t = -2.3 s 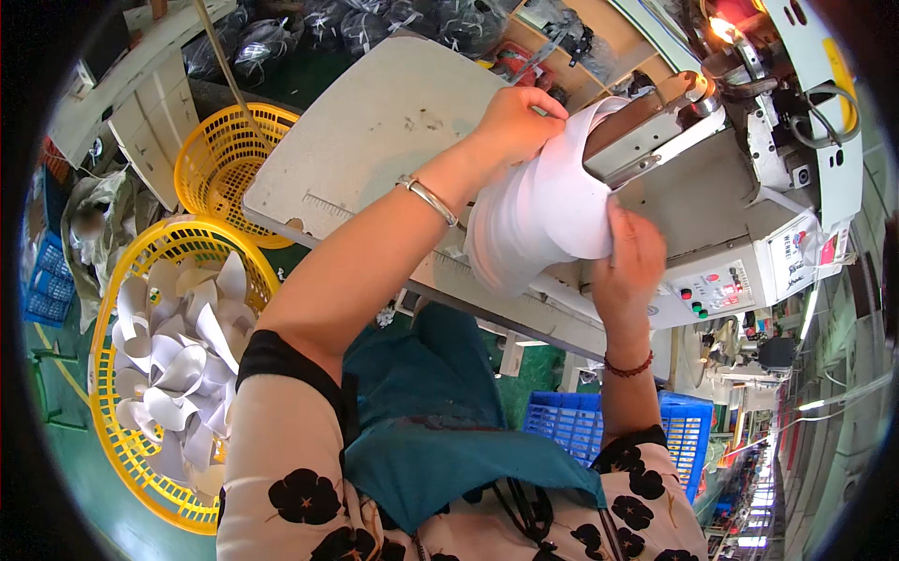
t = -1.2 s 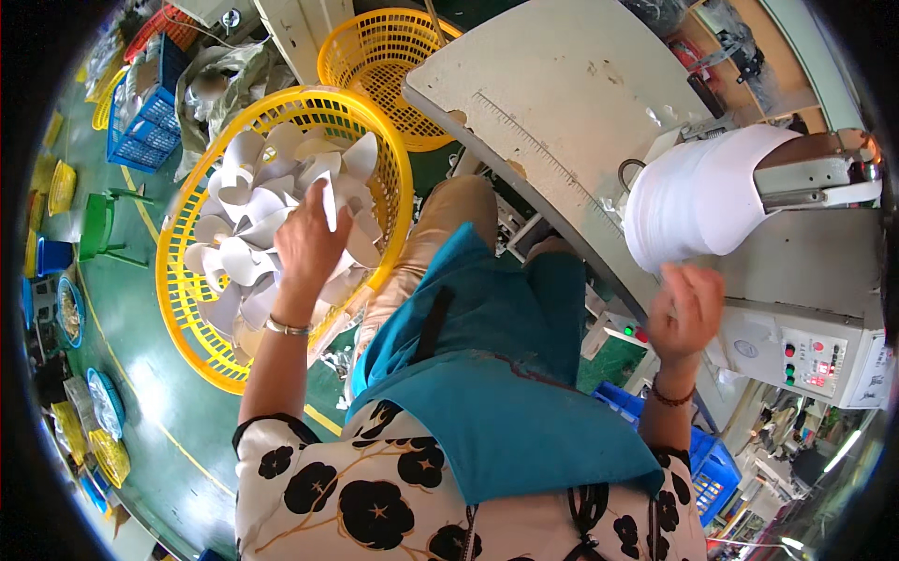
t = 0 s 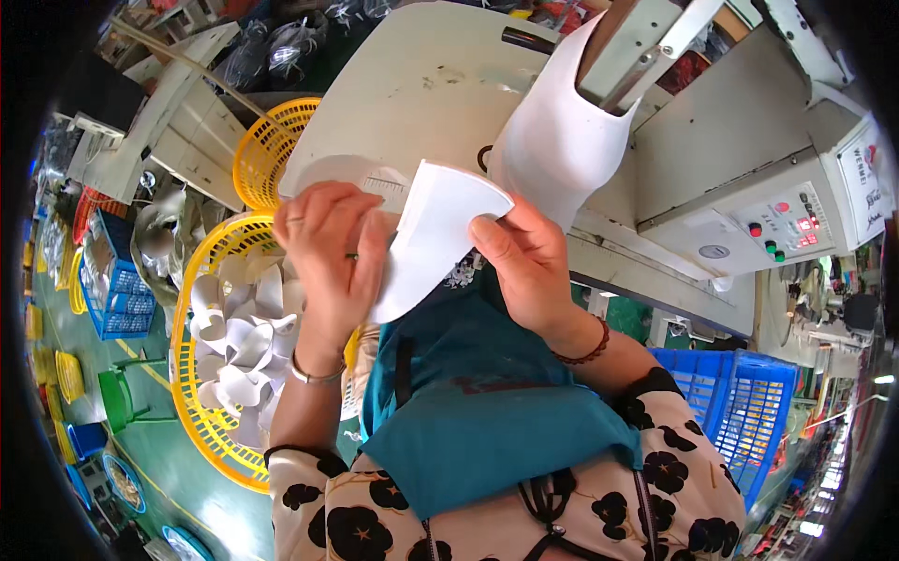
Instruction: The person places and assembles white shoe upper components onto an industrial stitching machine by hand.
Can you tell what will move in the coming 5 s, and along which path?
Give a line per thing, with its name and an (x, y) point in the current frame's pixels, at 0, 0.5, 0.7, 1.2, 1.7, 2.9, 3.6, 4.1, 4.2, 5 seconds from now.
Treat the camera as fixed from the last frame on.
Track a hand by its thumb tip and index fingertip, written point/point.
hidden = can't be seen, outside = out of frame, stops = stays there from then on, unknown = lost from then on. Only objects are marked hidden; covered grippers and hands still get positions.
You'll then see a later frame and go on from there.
white shoe upper: (433, 231) (607, 295) (601, 227) (666, 226) (733, 27) (657, 32) (648, 37) (627, 55) (624, 59) (597, 131)
white shoe upper: hidden (379, 95) (402, 119) (537, 35) stops
left hand: (377, 225)/(371, 197) (339, 102)/(327, 103) (409, 153)/(395, 119) (642, 176)/(633, 185) outside outside outside outside outside (573, 18)/(586, 28)
right hand: (483, 220)/(462, 194) (680, 271)/(679, 228) (685, 200)/(655, 166) (691, 188)/(682, 129) (762, 52)/(737, 50) (719, 10)/outside (715, 9)/outside (686, 23)/(664, 5) (683, 25)/(664, 11) (664, 62)/(633, 69)

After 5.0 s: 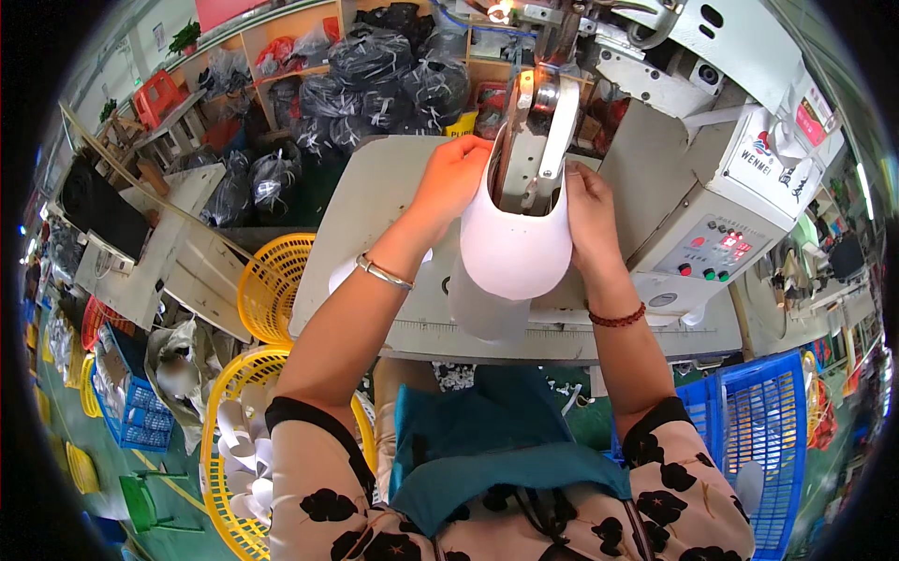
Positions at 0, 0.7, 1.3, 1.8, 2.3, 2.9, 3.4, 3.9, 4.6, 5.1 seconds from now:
white shoe upper: (341, 276) (394, 276) (470, 310) (527, 261) (549, 147) (535, 162) (536, 166) (534, 182) (512, 227) (517, 239)
left hand: (485, 148)/(498, 152) (400, 257)/(387, 244) (445, 338)/(452, 304) (485, 224)/(500, 249) (508, 73)/(517, 86) (500, 57)/(517, 76) (498, 55)/(516, 73) (500, 66)/(513, 87) (490, 131)/(495, 147) (489, 146)/(494, 156)
right hand: (565, 159)/(544, 174) (557, 259)/(561, 248) (458, 338)/(448, 316) (542, 289)/(529, 279) (596, 108)/(585, 121) (587, 100)/(563, 89) (586, 101)/(572, 91) (585, 109)/(572, 104) (562, 146)/(537, 154) (586, 155)/(576, 148)

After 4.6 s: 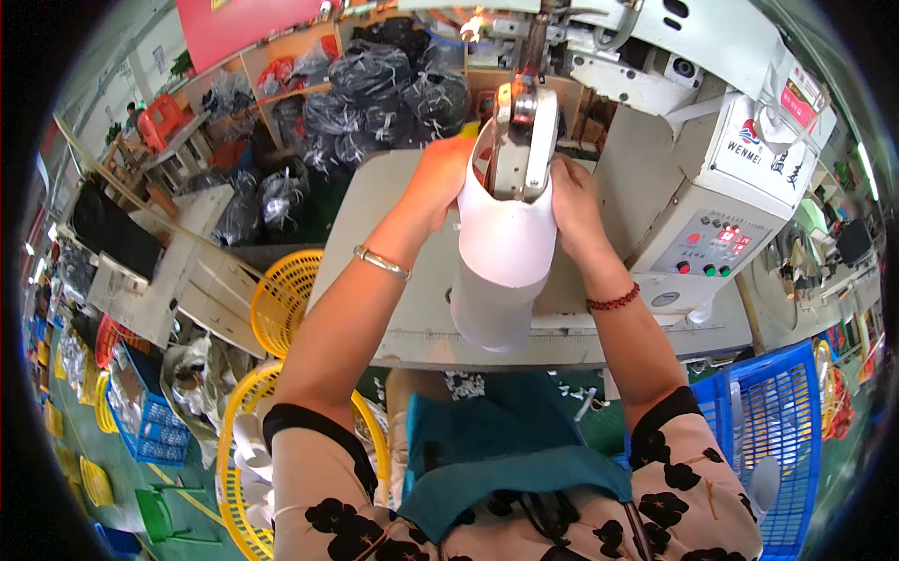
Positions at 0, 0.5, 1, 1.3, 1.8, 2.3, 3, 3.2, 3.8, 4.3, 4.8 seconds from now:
white shoe upper: (506, 236) (516, 246) (491, 254) (491, 254) (491, 254) (491, 254) (491, 254) (491, 254) (491, 254) hidden hidden
white shoe upper: hidden hidden hidden hidden (312, 454) (331, 427) (455, 417) (467, 422) (408, 375) (523, 284) (522, 171)
tangled bunch of white shoe uppers: hidden hidden (307, 473) (313, 473) (337, 474) (348, 479) (302, 481) (314, 458) hidden hidden hidden
left hand: (485, 142)/(491, 157) (486, 156)/(492, 166) (276, 455)/(269, 457) (307, 482)/(287, 471) (327, 458)/(323, 466) (306, 429)/(310, 436) (264, 460)/(261, 466) (262, 442)/(259, 445) (382, 355)/(397, 333) (485, 235)/(512, 232) (492, 95)/(502, 100)
right hand: (557, 152)/(534, 161) (583, 159)/(574, 153) (591, 310)/(590, 293) (516, 355)/(511, 347) (440, 410)/(428, 408) (362, 429)/(339, 411) (481, 383)/(475, 377) (497, 379)/(490, 375) (500, 437)/(479, 413) (592, 264)/(568, 247) (592, 124)/(581, 123)

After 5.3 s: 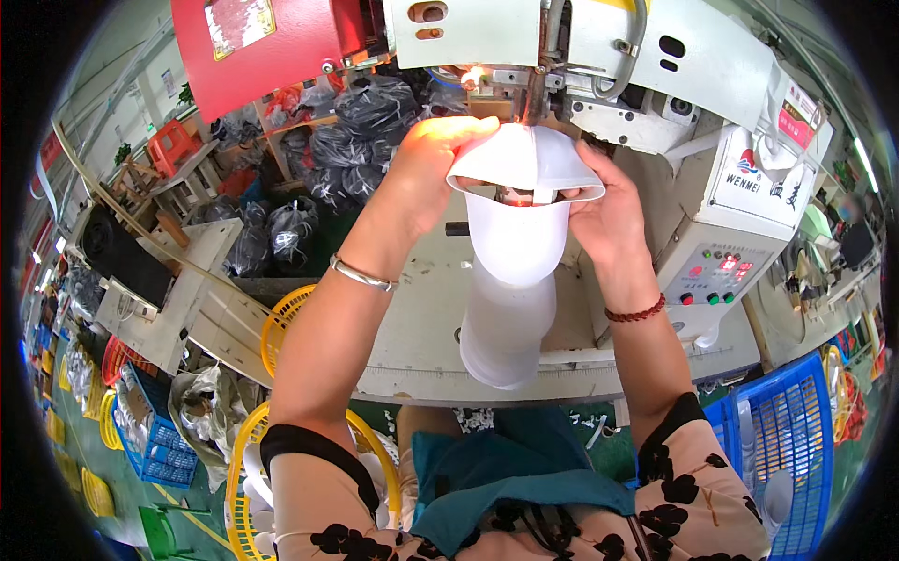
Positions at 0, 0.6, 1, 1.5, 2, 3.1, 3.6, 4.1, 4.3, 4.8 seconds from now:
white shoe upper: (520, 224) (519, 231) (520, 237) (519, 250) (541, 257) (514, 284) stops
left hand: (487, 119)/(504, 134) (485, 119)/(489, 141) (481, 121)/(497, 139) (477, 146)/(489, 161) (499, 179)/(501, 175) (352, 491)/(350, 496) (356, 514)/(355, 514) (333, 505)/(332, 506) (323, 507)/(324, 507) (338, 494)/(342, 498)
right hand: (584, 145)/(570, 142) (581, 144)/(584, 160) (581, 146)/(566, 142) (566, 160)/(549, 162) (574, 188)/(559, 192) (452, 463)/(444, 458) (358, 479)/(332, 468) (382, 502)/(378, 497) (393, 516)/(392, 511) (380, 531)/(379, 521)

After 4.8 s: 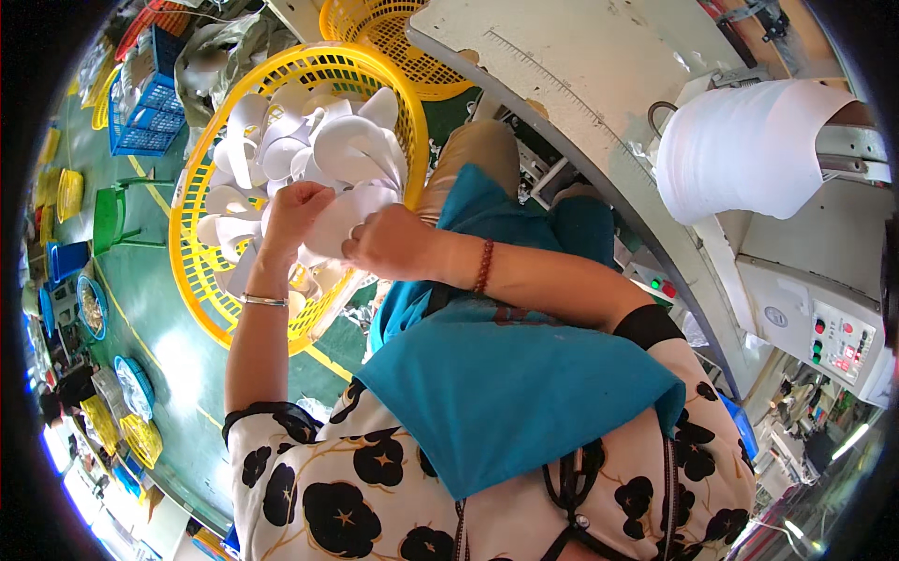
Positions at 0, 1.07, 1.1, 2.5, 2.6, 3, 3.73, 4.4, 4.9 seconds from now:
white shoe upper: (344, 220) (430, 208) (431, 207) (468, 237) (469, 240) (443, 239) (605, 226) (866, 222) (845, 141)
tangled bunch of white shoe uppers: (351, 157) (348, 192) (349, 191) (354, 164) (354, 165) (354, 161) (338, 149) stops
left hand: (329, 191)/(331, 197) (305, 201)/(298, 214) (302, 198)/(295, 211) (404, 186)/(380, 172) (403, 187)/(380, 173) (402, 181)/(381, 169) (522, 165)/(520, 131) unknown
right hand: (357, 263)/(362, 249) (475, 208)/(464, 213) (477, 208)/(466, 212) (514, 283)/(512, 265) (516, 280)/(515, 263) (467, 284)/(472, 280) (658, 257)/(639, 249) unknown

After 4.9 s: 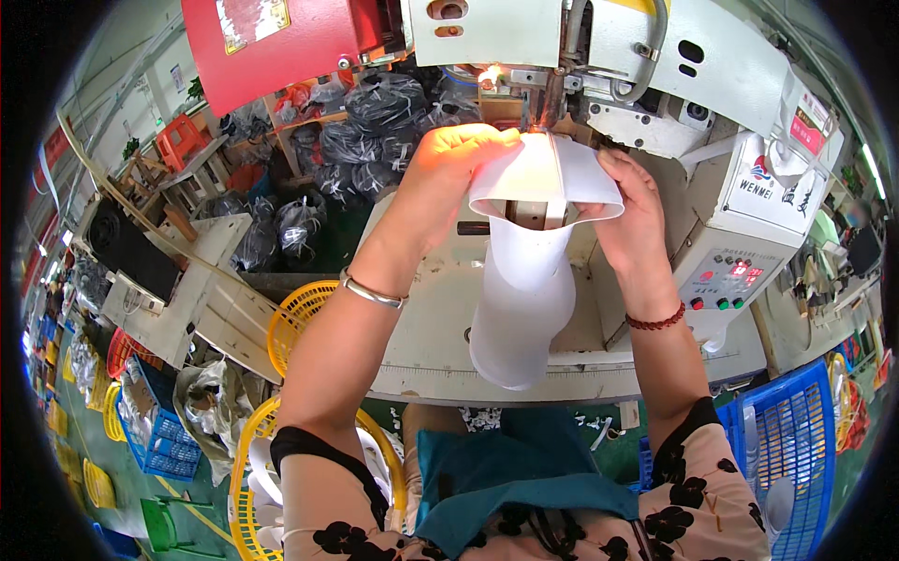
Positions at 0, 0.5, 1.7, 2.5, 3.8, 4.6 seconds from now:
white shoe upper: (537, 224) (533, 228) (530, 246) (530, 281) (518, 279) (518, 279)
left hand: (511, 138)/(518, 148) (498, 118)/(516, 132) (490, 129)/(504, 147) (500, 179)/(510, 195) (355, 492)/(344, 469) (347, 496)/(352, 476)
right hand: (610, 156)/(593, 158) (596, 148)/(587, 149) (589, 161)/(569, 161) (569, 189)/(561, 192) (382, 480)/(374, 475) (383, 488)/(382, 484)

